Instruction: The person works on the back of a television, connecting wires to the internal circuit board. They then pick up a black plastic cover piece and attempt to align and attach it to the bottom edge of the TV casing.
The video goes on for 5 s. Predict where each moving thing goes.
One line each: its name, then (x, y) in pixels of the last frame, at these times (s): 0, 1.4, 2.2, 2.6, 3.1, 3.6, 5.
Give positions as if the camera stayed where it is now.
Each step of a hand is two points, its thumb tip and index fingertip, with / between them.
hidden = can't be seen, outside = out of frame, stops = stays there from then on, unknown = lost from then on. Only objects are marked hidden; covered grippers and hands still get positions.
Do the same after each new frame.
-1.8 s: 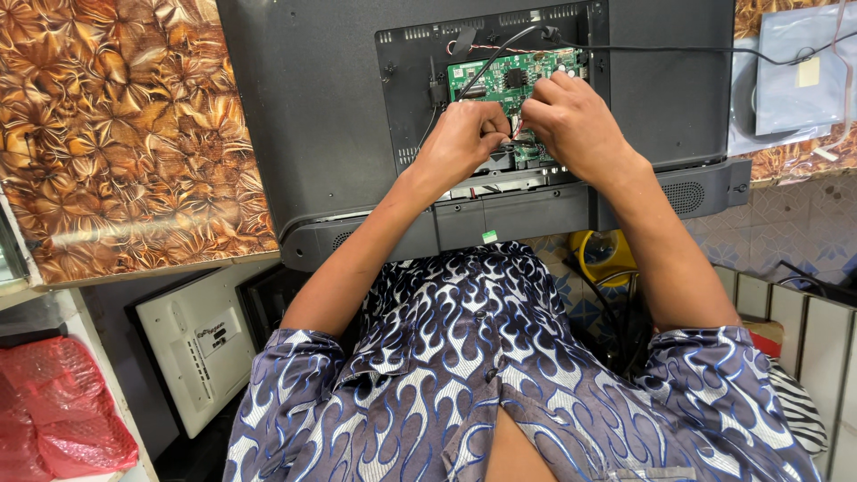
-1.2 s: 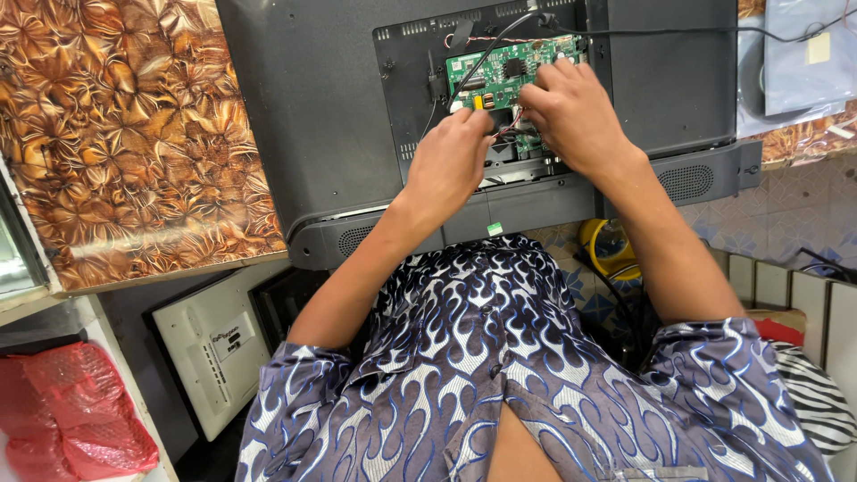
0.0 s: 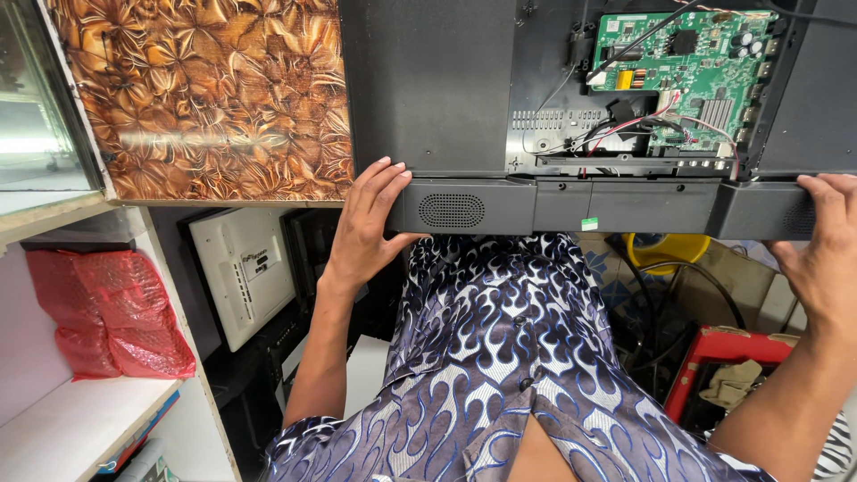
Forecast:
black plastic speaker cover strip: (619, 208) (640, 199) (636, 200) (635, 200) (634, 201) (592, 202) (555, 215)
left hand: (430, 231)/(408, 174) (420, 208)/(382, 170) (420, 206)/(382, 166) (417, 209)/(382, 168) (422, 219)/(364, 188) (382, 225)/(371, 217) (363, 212)/(371, 214)
right hand: (779, 237)/(805, 178) (823, 212)/(810, 185) outside outside outside (759, 181)/(777, 159) (437, 227)/(424, 176)

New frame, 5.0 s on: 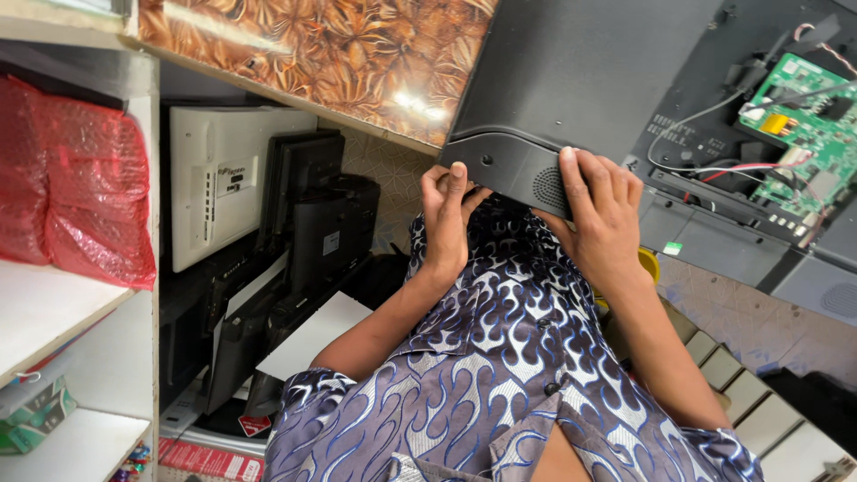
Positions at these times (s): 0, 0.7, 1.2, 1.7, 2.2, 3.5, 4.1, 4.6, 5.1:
black plastic speaker cover strip: (690, 234) (701, 238) (668, 218) (699, 236) (707, 246) (720, 247) (698, 235) (688, 231) (697, 239)
left hand: (456, 167)/(451, 171) (490, 165)/(481, 180) (569, 203)/(531, 189) (561, 198)/(513, 189) (606, 229)/(569, 219) (666, 255)/(644, 243) (682, 249)/(669, 253) (700, 254)/(666, 251) (712, 267)/(688, 269)
right hand: (535, 208)/(563, 152) (546, 206)/(596, 168) (759, 296)/(723, 278) (832, 302)/(787, 299) (830, 310)/(785, 296) outside/(839, 311) (798, 295)/(762, 290) (788, 289)/(754, 284) (795, 300)/(759, 291)

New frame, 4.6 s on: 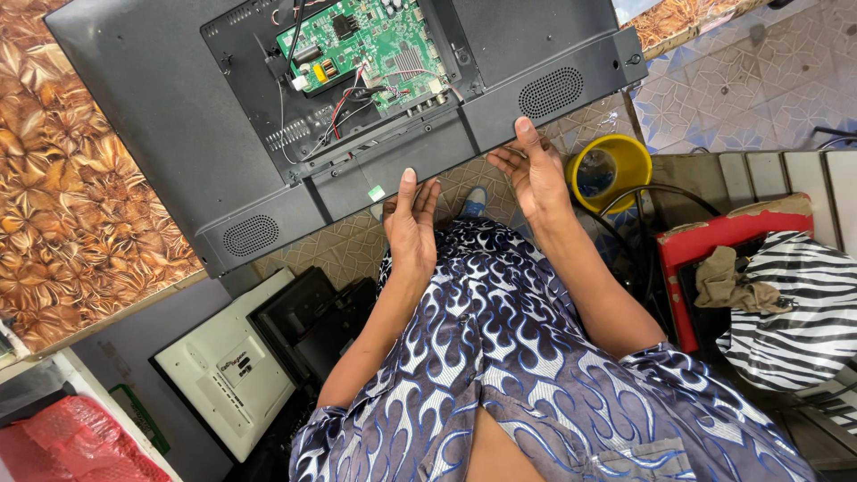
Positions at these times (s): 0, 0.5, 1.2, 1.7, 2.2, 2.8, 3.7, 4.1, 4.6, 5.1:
left hand: (408, 174)/(404, 190) (413, 178)/(429, 187) (509, 145)/(508, 86) (514, 148)/(507, 87) (517, 142)/(505, 88) (518, 142)/(504, 85) (430, 169)/(437, 181) (386, 187)/(397, 199) (362, 197)/(368, 208) (341, 207)/(345, 220)
right hand: (524, 123)/(523, 137) (534, 126)/(525, 140) (575, 118)/(523, 129) (579, 115)/(523, 128) (623, 89)/(575, 107) (627, 77)/(592, 101) (529, 121)/(531, 137) (491, 144)/(487, 159) (432, 166)/(445, 172) (433, 166)/(446, 172)

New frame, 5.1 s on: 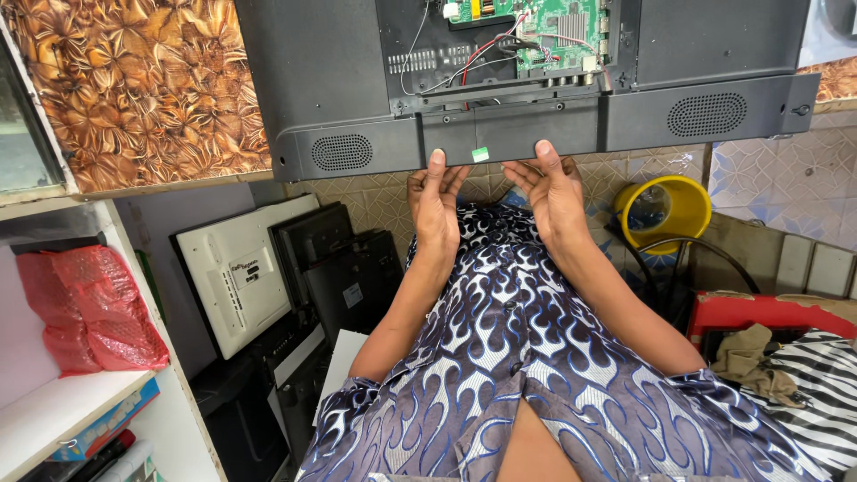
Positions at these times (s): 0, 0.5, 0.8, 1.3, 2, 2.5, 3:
left hand: (437, 154)/(432, 168) (406, 175)/(408, 172) (355, 159)/(372, 171) (348, 153)/(363, 165) (416, 146)/(413, 157) (291, 173)/(322, 170) (282, 151)/(299, 171)
right hand: (544, 145)/(549, 155) (514, 153)/(504, 159) (459, 160)/(439, 163) (450, 157)/(435, 157) (481, 142)/(470, 152) (563, 177)/(559, 151) (794, 118)/(738, 117)

